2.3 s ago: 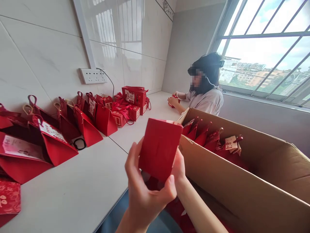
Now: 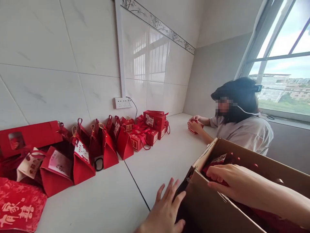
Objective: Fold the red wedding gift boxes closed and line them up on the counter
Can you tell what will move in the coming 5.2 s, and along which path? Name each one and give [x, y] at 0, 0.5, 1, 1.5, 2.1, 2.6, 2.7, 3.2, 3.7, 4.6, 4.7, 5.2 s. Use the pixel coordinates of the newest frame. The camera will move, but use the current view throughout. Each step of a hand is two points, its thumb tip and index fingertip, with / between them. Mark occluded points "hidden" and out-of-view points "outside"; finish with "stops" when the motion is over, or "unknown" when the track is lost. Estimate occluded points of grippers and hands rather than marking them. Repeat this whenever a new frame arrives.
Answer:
red gift box with window, white label and red strap: [154, 121] [151, 121] [151, 121] [135, 191] outside outside outside outside stops
left hand: [180, 225]/[185, 193] [147, 210]/[144, 217] [152, 213]/[144, 217] [93, 190]/[107, 174] [75, 228]/[73, 230] [75, 227]/[81, 210] [80, 219]/[84, 204] [84, 205]/[86, 208] [79, 209]/[83, 206] [79, 215]/[83, 210] [78, 214]/[81, 210] [78, 212]/[83, 207]
right hand: [207, 180]/[214, 185] [156, 122]/[158, 117] [152, 123]/[162, 113] [130, 202]/[137, 184] outside/[66, 222] [75, 215]/[83, 207] [79, 222]/[83, 212] [92, 211]/[91, 214] [90, 210]/[90, 215] [92, 210]/[92, 211] stops

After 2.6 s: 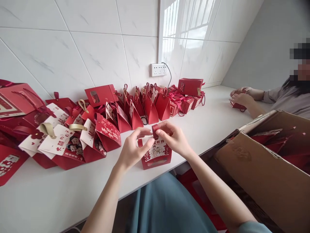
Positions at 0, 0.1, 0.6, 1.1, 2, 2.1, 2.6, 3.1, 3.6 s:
red gift box with window, white label and red strap: [156, 151] [157, 152] [159, 149] [160, 149] [158, 150] [159, 150] [160, 151] [159, 148] [194, 133]
left hand: [153, 139]/[151, 134] [156, 135]/[153, 130] [157, 129]/[154, 134] [154, 130]/[152, 132] [151, 135]/[152, 134] [151, 135]/[151, 134] [150, 134]/[151, 134] [149, 137]/[146, 129] [194, 153]/[179, 132]
right hand: [156, 131]/[155, 131] [157, 136]/[156, 133] [160, 135]/[158, 137] [158, 134]/[158, 137] [159, 135]/[158, 136] [159, 135]/[158, 136] [158, 134]/[157, 136] [163, 147]/[163, 132] [198, 140]/[190, 138]

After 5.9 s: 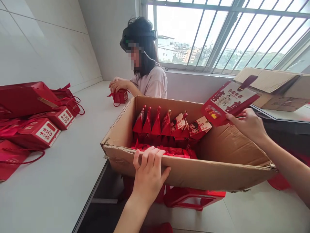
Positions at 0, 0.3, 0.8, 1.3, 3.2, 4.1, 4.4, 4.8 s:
red gift box with window, white label and red strap: [228, 104] [207, 114] [211, 119] [199, 127] [159, 118] [132, 185] [106, 223] [109, 215]
left hand: [168, 162]/[164, 153] [167, 164]/[164, 154] [165, 163]/[164, 153] [169, 165]/[164, 154] [119, 175]/[103, 148] outside/[103, 173] [4, 193]/[65, 165] [48, 169]/[57, 178]
right hand: [226, 114]/[235, 114] [209, 114]/[215, 113] [208, 110]/[212, 114] [187, 118]/[190, 116] [180, 113]/[175, 116] [154, 194]/[152, 162] [143, 223]/[141, 181] [141, 227]/[140, 179]

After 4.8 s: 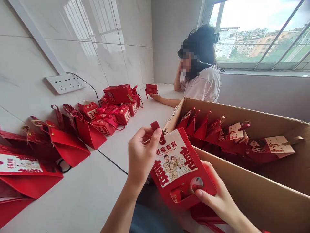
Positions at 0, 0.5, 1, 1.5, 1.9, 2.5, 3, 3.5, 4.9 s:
red gift box with window, white label and red strap: [179, 168] [249, 144] [260, 142] [267, 141] [264, 143] hidden hidden hidden [249, 156]
red gift box with ribbon bow and cord handles: [105, 124] [105, 124] [105, 124] [105, 124] [105, 124] [105, 124] [105, 124] [105, 124] [131, 142]
left hand: [160, 129]/[158, 136] [181, 127]/[187, 126] [202, 150]/[200, 146] [202, 150]/[200, 146] [201, 150]/[200, 146] [207, 155]/[201, 147] [204, 164]/[197, 140] [142, 169]/[141, 172] [114, 142]/[113, 139]
right hand: [197, 189]/[192, 162] [261, 171]/[257, 150] unknown

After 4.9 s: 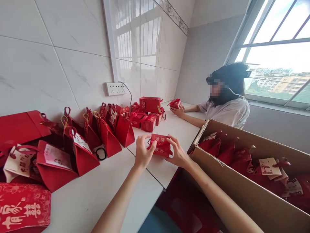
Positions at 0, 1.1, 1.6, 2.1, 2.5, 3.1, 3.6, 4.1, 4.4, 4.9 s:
red gift box with ribbon bow and cord handles: [160, 146] [159, 147] [161, 145] [163, 146] [162, 146] [164, 148] [174, 144] [176, 143] [178, 148] [188, 149]
left hand: [154, 141]/[152, 138] [156, 142]/[151, 150] [157, 142]/[153, 149] [154, 143]/[152, 147] [153, 144]/[153, 147] [156, 143]/[154, 147] [182, 156]/[179, 158] [181, 155]/[177, 157] [167, 139]/[163, 143] [175, 144]/[175, 137]
right hand: [165, 155]/[165, 139] [170, 143]/[169, 148] [171, 143]/[172, 147] [172, 142]/[172, 146] [172, 142]/[171, 147] [164, 158]/[172, 138] [174, 154]/[190, 139] [175, 157]/[193, 138] [176, 160]/[193, 138] [208, 144]/[187, 147]

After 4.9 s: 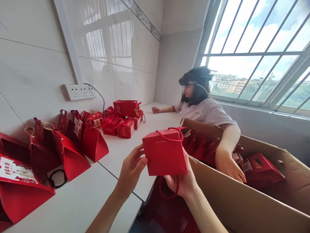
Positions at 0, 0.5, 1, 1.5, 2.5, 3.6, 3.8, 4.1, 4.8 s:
red gift box with ribbon bow and cord handles: [165, 153] [185, 148] [215, 135] [210, 142] [211, 144] [215, 136] [215, 135] [218, 137] [200, 150]
left hand: [147, 153]/[150, 144] [155, 160]/[158, 159] [183, 157]/[180, 145] [183, 157]/[180, 150] [180, 157]/[178, 151] [230, 154]/[227, 132] [264, 196]/[259, 176] [244, 179]/[245, 161] [183, 154]/[181, 150]
right hand: [181, 146]/[163, 152] [205, 147]/[188, 144] [218, 135]/[222, 127] [210, 147]/[216, 135] [218, 137]/[211, 142] [224, 135]/[212, 135] [227, 135]/[214, 134] [229, 136]/[216, 135] [203, 151]/[207, 145]

